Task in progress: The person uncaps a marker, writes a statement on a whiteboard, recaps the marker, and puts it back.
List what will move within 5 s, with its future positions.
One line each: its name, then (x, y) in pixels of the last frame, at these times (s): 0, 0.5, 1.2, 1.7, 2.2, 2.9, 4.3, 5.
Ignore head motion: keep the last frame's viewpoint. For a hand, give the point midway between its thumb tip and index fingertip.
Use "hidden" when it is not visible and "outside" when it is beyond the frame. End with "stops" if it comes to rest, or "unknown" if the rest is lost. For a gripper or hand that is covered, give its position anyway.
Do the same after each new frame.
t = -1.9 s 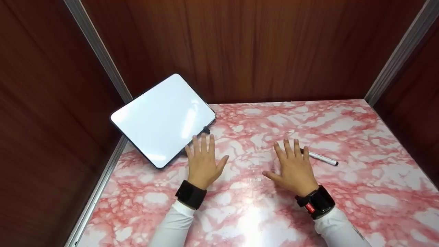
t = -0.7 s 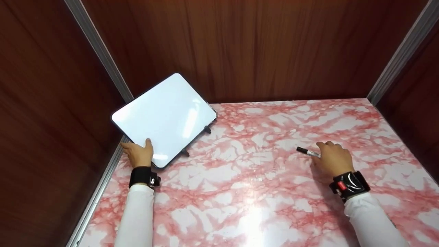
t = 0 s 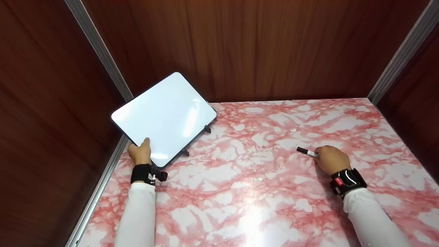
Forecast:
small whiteboard with black frame: (164, 119) (164, 119) (176, 119) (216, 125) (248, 138) (266, 154) (268, 161) (268, 161)
white marker pen: (314, 154) (315, 156) (320, 159) (321, 157) (316, 161) (284, 184) (285, 177) (274, 188)
black marker cap: (302, 150) (303, 150) (307, 150) (310, 146) (301, 149) (269, 172) (269, 164) (262, 183)
left hand: (144, 138) (144, 138) (156, 136) (186, 135) (214, 140) (227, 151) (228, 147) (264, 181)
right hand: (318, 155) (319, 157) (322, 158) (325, 157) (318, 159) (285, 182) (286, 174) (277, 184)

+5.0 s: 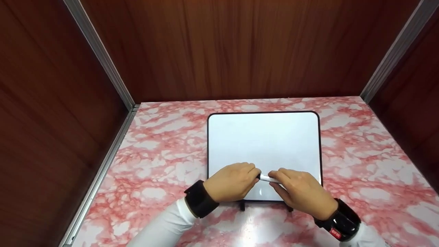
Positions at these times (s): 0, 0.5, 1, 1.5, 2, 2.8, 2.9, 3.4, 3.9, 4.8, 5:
white marker pen: (270, 180) (266, 185) (265, 185) (265, 186) (285, 178) (287, 179) (287, 180) (284, 181) (284, 170) (281, 169) (278, 173)
black marker cap: (258, 176) (256, 182) (254, 183) (253, 184) (213, 161) (193, 154) (194, 157) (197, 162) (195, 162) (193, 163) (192, 163)
left hand: (260, 176) (257, 183) (256, 184) (253, 182) (218, 160) (198, 154) (199, 156) (200, 162) (198, 162) (215, 158) (217, 160)
right hand: (273, 178) (269, 184) (269, 185) (268, 185) (288, 178) (290, 181) (290, 181) (287, 181) (289, 171) (278, 169) (279, 169)

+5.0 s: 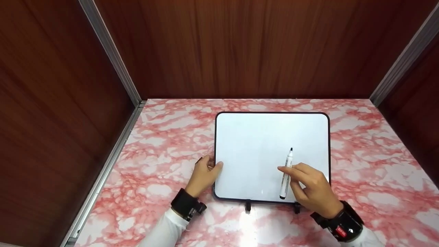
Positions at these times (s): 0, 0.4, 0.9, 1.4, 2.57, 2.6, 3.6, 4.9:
white marker pen: (287, 174) (284, 174) (270, 167) (250, 156) (239, 146) (238, 146) (237, 145) (237, 163)
left hand: (224, 159) (229, 163) (230, 167) stops
right hand: (288, 170) (277, 170) (263, 159) (243, 150) (234, 141) (233, 141) (232, 141) (233, 160)

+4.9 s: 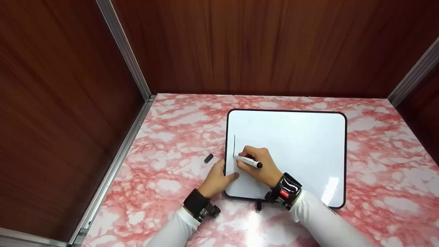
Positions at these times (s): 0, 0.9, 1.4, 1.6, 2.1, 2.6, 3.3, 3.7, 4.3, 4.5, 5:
white marker pen: (248, 161) (250, 153) (254, 152) (257, 152) (258, 152) (259, 146) (258, 144) (258, 150) (258, 160) stops
right hand: (244, 158) (243, 148) (248, 147) (251, 147) (251, 146) (252, 139) (252, 139) (252, 145) (253, 156) stops

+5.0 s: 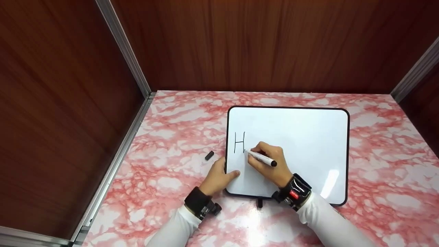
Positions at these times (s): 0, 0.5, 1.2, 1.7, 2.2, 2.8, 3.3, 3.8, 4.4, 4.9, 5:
white marker pen: (261, 158) (262, 156) (266, 156) (270, 152) (262, 152) (263, 159) (270, 159) (271, 159) (277, 144) (273, 141) (273, 141)
right hand: (255, 152) (256, 149) (260, 150) (263, 146) (256, 146) (257, 154) (264, 155) (264, 154) (270, 138) stops

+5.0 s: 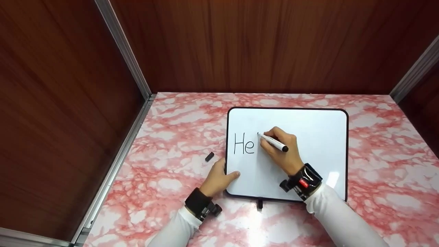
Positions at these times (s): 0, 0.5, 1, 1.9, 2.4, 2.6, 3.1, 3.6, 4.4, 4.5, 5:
white marker pen: (273, 142) (273, 146) (273, 157) (277, 158) (282, 145) (281, 142) (280, 146) (281, 153) (283, 160) stops
right hand: (267, 136) (267, 141) (266, 151) (271, 153) (275, 138) (274, 136) (274, 139) (273, 148) (276, 155) stops

